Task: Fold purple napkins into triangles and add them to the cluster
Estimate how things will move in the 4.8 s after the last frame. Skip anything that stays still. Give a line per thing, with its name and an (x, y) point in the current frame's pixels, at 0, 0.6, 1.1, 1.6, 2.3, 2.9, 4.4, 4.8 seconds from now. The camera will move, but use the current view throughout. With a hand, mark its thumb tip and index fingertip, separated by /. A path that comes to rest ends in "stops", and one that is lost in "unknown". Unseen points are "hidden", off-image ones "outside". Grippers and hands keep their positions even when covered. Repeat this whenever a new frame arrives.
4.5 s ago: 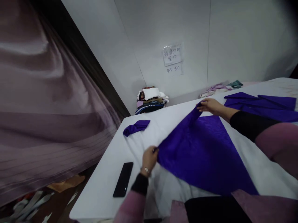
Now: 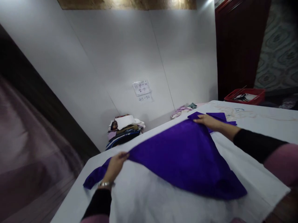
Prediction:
purple napkin: (189, 158) (165, 145) (183, 184) (179, 175) (176, 168) (175, 167) (178, 168) (175, 168)
left hand: (130, 154)/(129, 155) (102, 192)/(106, 184) outside (138, 178)/(140, 183) (139, 167)/(141, 173) (140, 167)/(141, 170) (139, 170)/(140, 172) (138, 169)/(139, 171)
right hand: (192, 121)/(193, 122) (217, 122)/(212, 123) unknown

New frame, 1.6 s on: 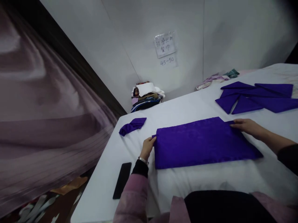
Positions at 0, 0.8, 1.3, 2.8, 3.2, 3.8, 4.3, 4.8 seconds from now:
purple napkin: (198, 144) (193, 137) (193, 136) (195, 137) (192, 137) (192, 136) (196, 136) (196, 136)
left hand: (157, 137)/(158, 140) (158, 129)/(159, 134) (158, 129)/(158, 132) (157, 132)/(158, 133) (157, 130)/(157, 132) (171, 137)/(169, 133) (189, 157)/(186, 143) unknown
right hand: (230, 125)/(231, 126) (218, 119)/(220, 119) (218, 119)/(220, 120) (219, 119)/(221, 121) (219, 117)/(220, 119) (212, 119)/(212, 117) (186, 159)/(183, 142) (222, 152)/(220, 137)

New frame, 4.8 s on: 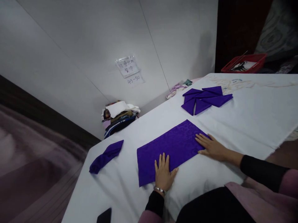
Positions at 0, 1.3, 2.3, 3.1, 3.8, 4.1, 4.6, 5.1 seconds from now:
purple napkin: (170, 147) (170, 147) (174, 148) (176, 147) (177, 146) (171, 148) stops
right hand: (198, 153)/(193, 139) (192, 170)/(183, 163) (189, 172)/(179, 160) unknown

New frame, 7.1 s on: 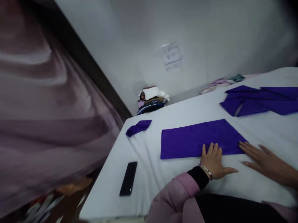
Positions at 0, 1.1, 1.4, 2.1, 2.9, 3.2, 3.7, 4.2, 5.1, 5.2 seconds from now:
left hand: (233, 168)/(220, 147) (191, 158)/(185, 145) (199, 159)/(195, 146) (225, 159)/(211, 143) (171, 151)/(162, 146) (184, 142)/(177, 135) (186, 138)/(180, 131) (188, 137)/(181, 131) (195, 135)/(187, 128) (195, 135)/(187, 129)
right hand: (244, 165)/(237, 147) (199, 160)/(194, 143) (193, 163)/(189, 146) (242, 159)/(237, 143) (247, 163)/(238, 146) (212, 149)/(208, 136) (188, 137)/(188, 130) (217, 127)/(219, 120) (207, 136)/(204, 128) (206, 136)/(204, 128)

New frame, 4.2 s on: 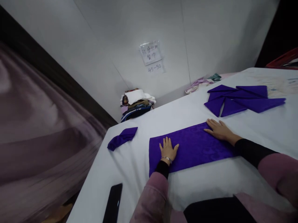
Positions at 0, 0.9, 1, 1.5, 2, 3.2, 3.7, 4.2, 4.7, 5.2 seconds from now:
left hand: (178, 144)/(170, 138) (185, 141)/(177, 134) (185, 142)/(177, 135) (186, 154)/(183, 142) (187, 152)/(181, 143) (151, 163)/(144, 160) (203, 152)/(193, 141) (172, 156)/(164, 149) (173, 155)/(165, 146) (183, 150)/(177, 142)
right hand: (205, 130)/(206, 122) (197, 142)/(193, 132) (196, 142)/(193, 132) (179, 150)/(178, 138) (216, 139)/(215, 127) unknown

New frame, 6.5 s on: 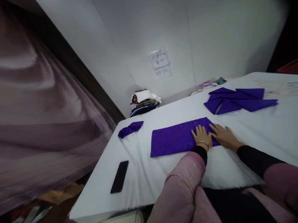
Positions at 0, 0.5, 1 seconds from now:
left hand: (211, 133)/(204, 126) (155, 146)/(150, 143) (152, 148)/(148, 144)
right hand: (212, 135)/(208, 131) (215, 136)/(210, 135) (198, 134)/(198, 127)

